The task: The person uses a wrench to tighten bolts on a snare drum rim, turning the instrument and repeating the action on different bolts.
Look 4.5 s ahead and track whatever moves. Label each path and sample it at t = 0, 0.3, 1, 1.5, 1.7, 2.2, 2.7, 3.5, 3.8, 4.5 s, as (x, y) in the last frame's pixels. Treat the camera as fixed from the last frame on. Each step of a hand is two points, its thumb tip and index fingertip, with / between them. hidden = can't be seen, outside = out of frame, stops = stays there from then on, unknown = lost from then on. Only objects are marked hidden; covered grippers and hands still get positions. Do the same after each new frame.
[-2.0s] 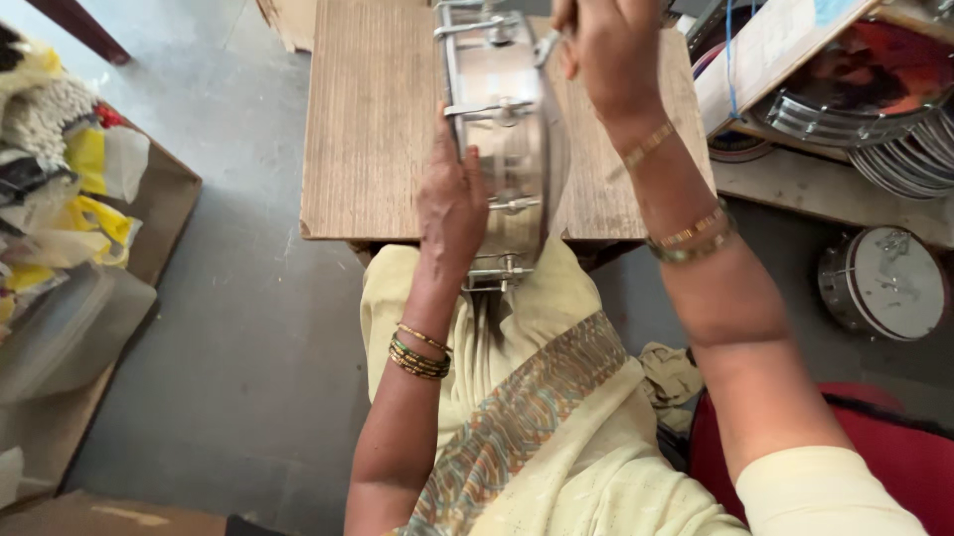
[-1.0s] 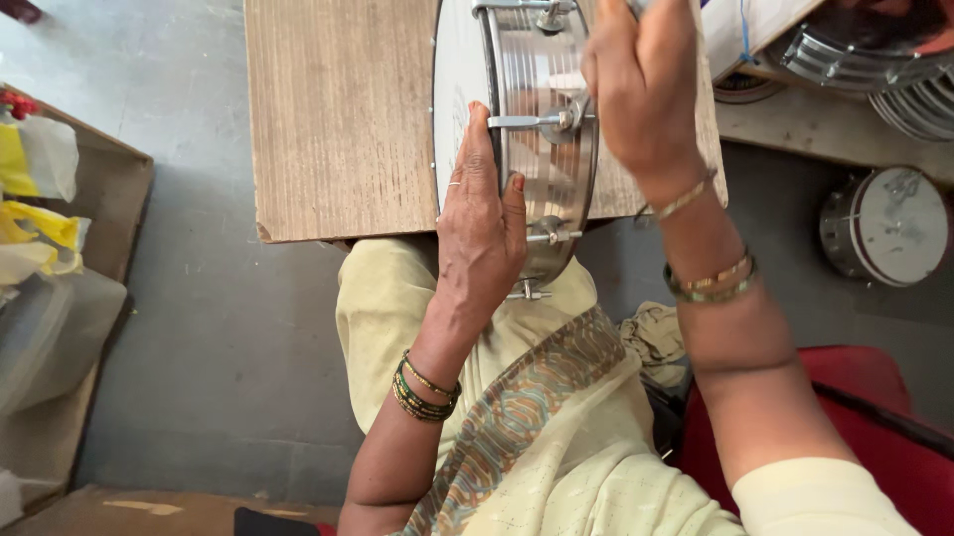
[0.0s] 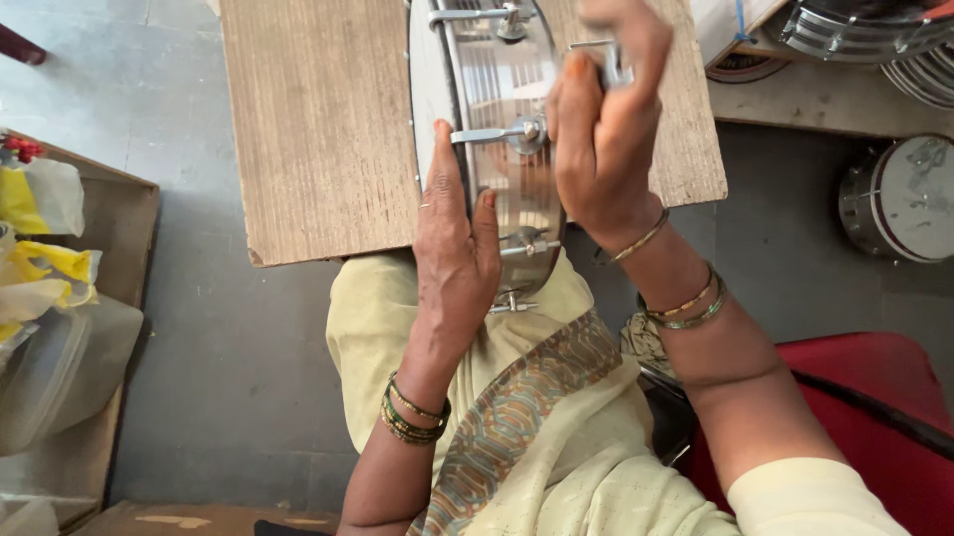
chrome snare drum: (489, 149) (497, 161) (517, 220) (443, 223) (442, 211) (457, 226) (464, 139) (530, 153) (540, 154) (519, 143)
small steel wrench: (578, 89) (546, 79) (566, 207) (595, 229) (528, 311) (512, 325) (477, 286) (531, 289) (641, 213) (586, 137)
left hand: (486, 193)/(438, 129) (482, 202)/(437, 139) (473, 186)/(419, 135) (361, 197)/(348, 178) (372, 199)/(364, 192) (378, 217)/(346, 176) (416, 163)/(378, 109) (475, 78)/(473, 16) (512, 84)/(504, 18) (504, 123)/(436, 86)
right hand: (578, 64)/(580, 32) outside/(543, 32) (549, 213)/(552, 155) (597, 204)/(599, 177) (523, 280)/(524, 289) (516, 287)/(513, 308) (491, 247)/(490, 256) (534, 258)/(528, 272) (640, 186)/(629, 160) (551, 121)/(553, 102)

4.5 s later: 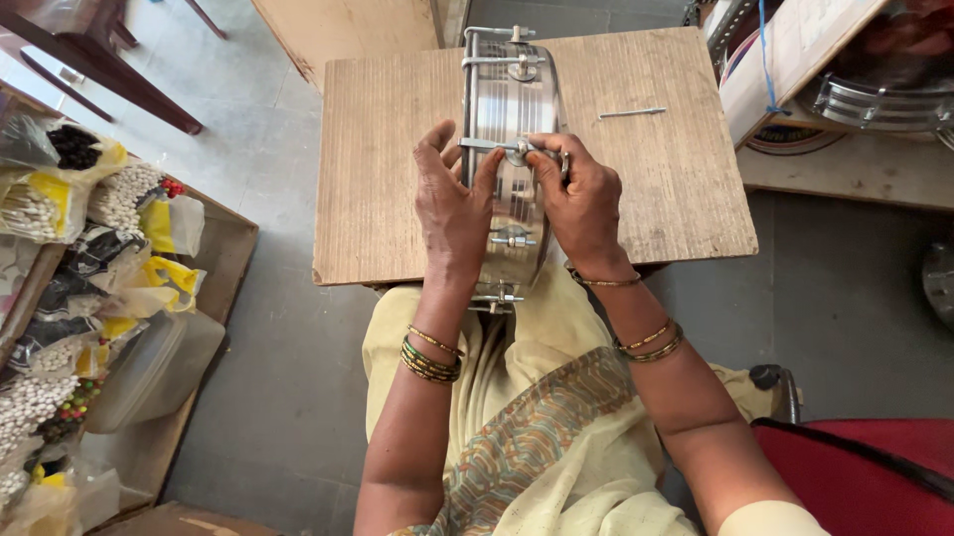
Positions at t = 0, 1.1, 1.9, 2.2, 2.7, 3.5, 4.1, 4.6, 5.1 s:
chrome snare drum: (510, 171) (492, 171) (497, 172) (490, 169) (487, 173) (491, 174) (491, 170) (500, 168) (502, 167)
small steel wrench: (563, 167) (586, 145) (544, 99) (559, 98) (540, 105) (527, 104) (552, 167) (600, 83) (564, 110)
left hand: (498, 155)/(447, 127) (462, 157)/(433, 133) (471, 164)/(440, 135) (468, 163)/(438, 134) (451, 164)/(422, 135) (462, 165)/(432, 133) (485, 163)/(449, 125) (481, 160)/(446, 120) (485, 161)/(454, 125)
right hand: (534, 153)/(536, 139) (586, 123)/(592, 96) (536, 47)/(541, 29) (564, 87)/(573, 62) (539, 68)/(545, 42) (524, 60)/(524, 46) (545, 164)/(552, 150) (623, 33)/outside (569, 95)/(581, 64)

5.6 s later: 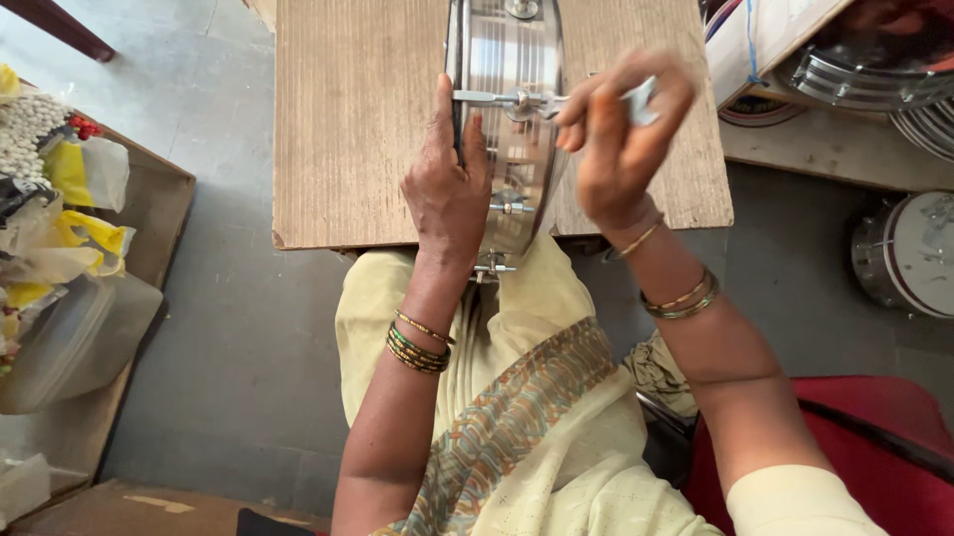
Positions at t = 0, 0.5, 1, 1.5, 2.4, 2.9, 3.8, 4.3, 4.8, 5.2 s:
small steel wrench: (596, 106) (534, 47) (551, 110) (531, 39) (539, 42) (560, 94) (580, 108) (610, 42) (567, 94) (535, 54)
left hand: (474, 121)/(439, 75) (464, 118)/(429, 72) (464, 118)/(419, 76) (460, 118)/(422, 77) (463, 121)/(427, 81) (466, 121)/(430, 78) (489, 123)/(456, 82) (494, 125)/(463, 82) (479, 123)/(449, 81) (473, 121)/(442, 82)
right hand: (602, 90)/(610, 71) outside/(521, 27) (545, 100)/(548, 83) outside/(532, 9) outside (550, 85)/(566, 60) (577, 93)/(594, 64) outside (561, 76)/(573, 52) outside/(539, 14)

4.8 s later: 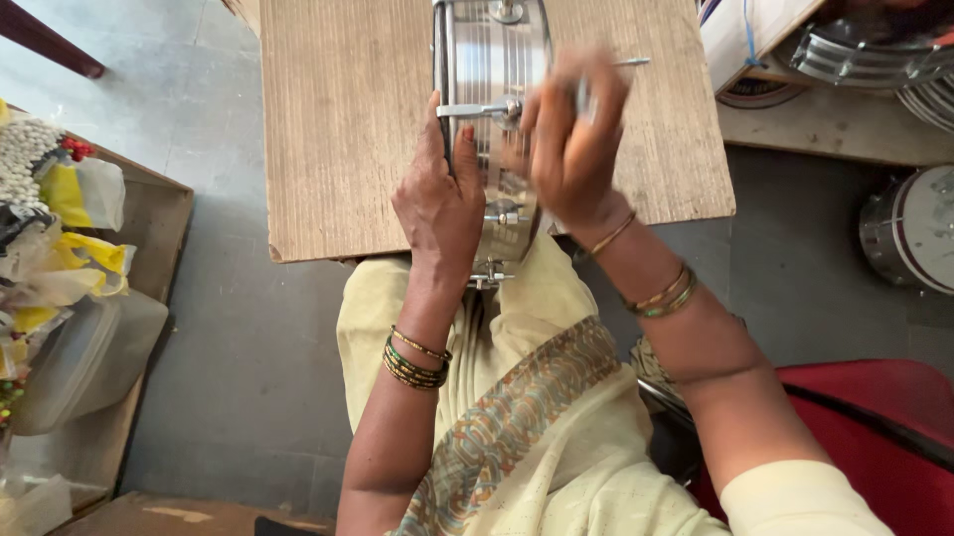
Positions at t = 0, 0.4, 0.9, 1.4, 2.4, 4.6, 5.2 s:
small steel wrench: (555, 101) (522, 57) (544, 101) (514, 51) (578, 36) hidden (611, 107)
left hand: (466, 132)/(433, 90) (460, 131)/(426, 92) (445, 132)/(412, 92) (453, 134)/(418, 97) (485, 142)/(451, 98) (427, 137)/(387, 94) (450, 135)/(412, 91)
right hand: (548, 83)/(559, 58) outside/(523, 15) (535, 85)/(543, 53) outside/(501, 11) (578, 0)/outside unknown

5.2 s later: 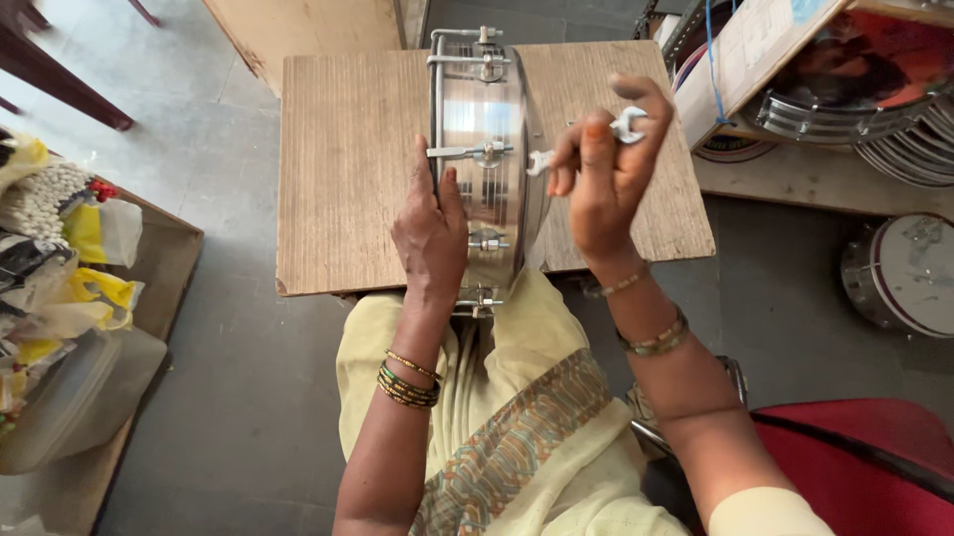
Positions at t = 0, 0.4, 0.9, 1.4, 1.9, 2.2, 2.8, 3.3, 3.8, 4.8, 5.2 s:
chrome snare drum: (484, 173) (486, 164) (492, 176) (479, 172) (491, 185) (497, 213) (486, 209) (478, 201) (487, 200) (483, 197) (487, 225)
small steel wrench: (584, 143) (536, 149) (520, 102) (518, 153) (520, 116) (538, 147) (574, 216) (552, 215) (599, 183) (556, 168) (550, 261)
left hand: (449, 172)/(416, 134) (461, 172)/(428, 136) (461, 170)/(429, 134) (453, 171)/(417, 135) (463, 178)/(429, 141) (468, 210)/(428, 166) (455, 199)/(439, 144) (459, 212)/(448, 152) (468, 203)/(454, 140) (469, 213)/(454, 147) (471, 229)/(424, 180)
right hand: (599, 122)/(604, 98) (530, 138)/(540, 108) (515, 41)/(506, 32) (513, 133)/(517, 114) (503, 65)/(512, 78) (521, 131)/(517, 100) (572, 200)/(577, 181) (545, 201)/(547, 186) (590, 163)/(592, 140) (547, 147)/(543, 139) (538, 252)/(536, 223)

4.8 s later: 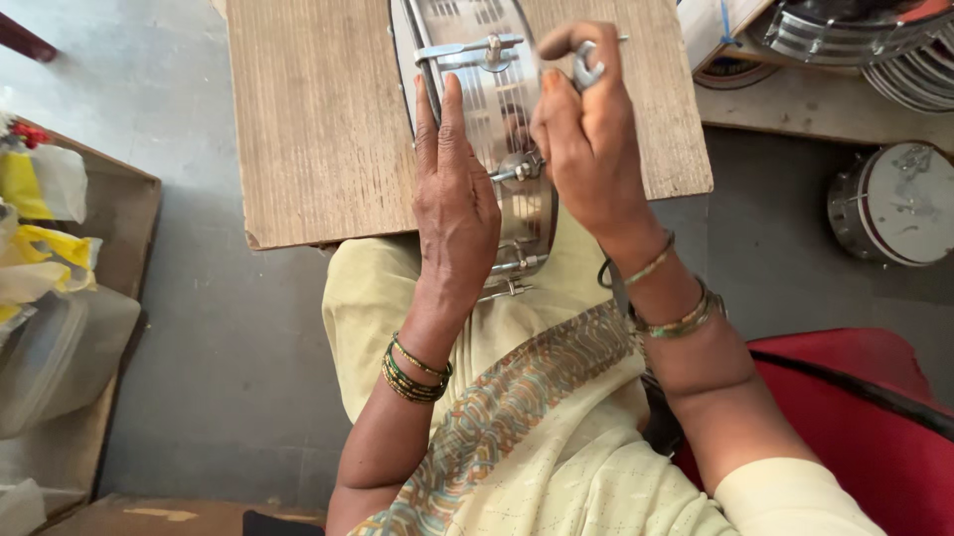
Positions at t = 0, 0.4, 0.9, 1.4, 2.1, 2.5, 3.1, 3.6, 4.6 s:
chrome snare drum: (477, 143) (484, 177) (485, 183) (487, 184) (492, 168) (496, 178) (507, 182) (493, 174) (492, 175)
small steel wrench: (563, 107) (557, 218) (622, 187) (535, 123) (580, 138) (650, 108) (557, 107) (583, 164) (580, 200)
left hand: (460, 162)/(441, 82) (465, 182)/(407, 124) (457, 218)/(410, 163) (472, 230)/(428, 177) (475, 216)/(432, 160) (473, 224)/(427, 168) (491, 228)/(448, 171) (479, 222)/(434, 166) (479, 225)/(425, 174)
right hand: (554, 80)/(549, 70) (543, 208)/(541, 174) (630, 181)/(659, 153) (529, 72)/(524, 41) (558, 125)/(569, 92) (634, 91)/(662, 35) (555, 45)/(553, 12) (584, 150)/(616, 118) (581, 195)/(606, 183)

